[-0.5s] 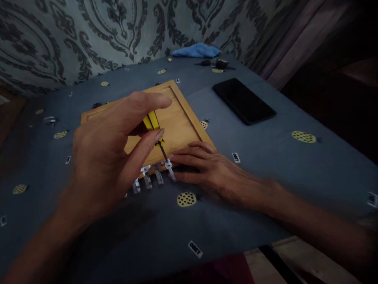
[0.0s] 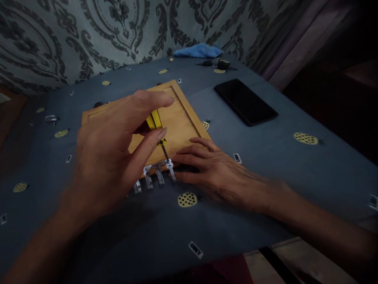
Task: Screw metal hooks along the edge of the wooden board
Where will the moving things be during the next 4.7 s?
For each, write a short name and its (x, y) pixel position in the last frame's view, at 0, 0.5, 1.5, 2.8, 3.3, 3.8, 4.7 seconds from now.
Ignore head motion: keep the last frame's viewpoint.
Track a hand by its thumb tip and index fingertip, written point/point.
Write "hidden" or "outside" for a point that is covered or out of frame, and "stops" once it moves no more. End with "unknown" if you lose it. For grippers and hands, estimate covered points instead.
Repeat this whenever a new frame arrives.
yellow and black screwdriver: (158, 129) (159, 129) (159, 130) (159, 131) (157, 135) stops
left hand: (160, 129)/(170, 100) (163, 129)/(177, 103) (162, 130)/(176, 104) (161, 135)/(182, 114) (164, 138)/(179, 112) (168, 143)/(182, 112) (167, 137)/(174, 113)
right hand: (186, 179)/(171, 179) (175, 183)/(173, 180) (176, 179)/(170, 179) stops

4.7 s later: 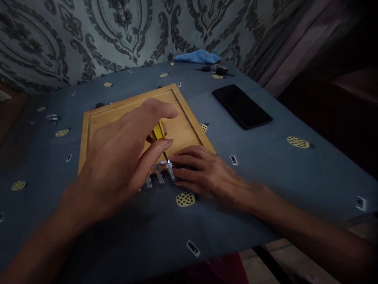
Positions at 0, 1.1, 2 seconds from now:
left hand: (168, 137)/(175, 116) (164, 139)/(176, 121) (165, 142)/(180, 127)

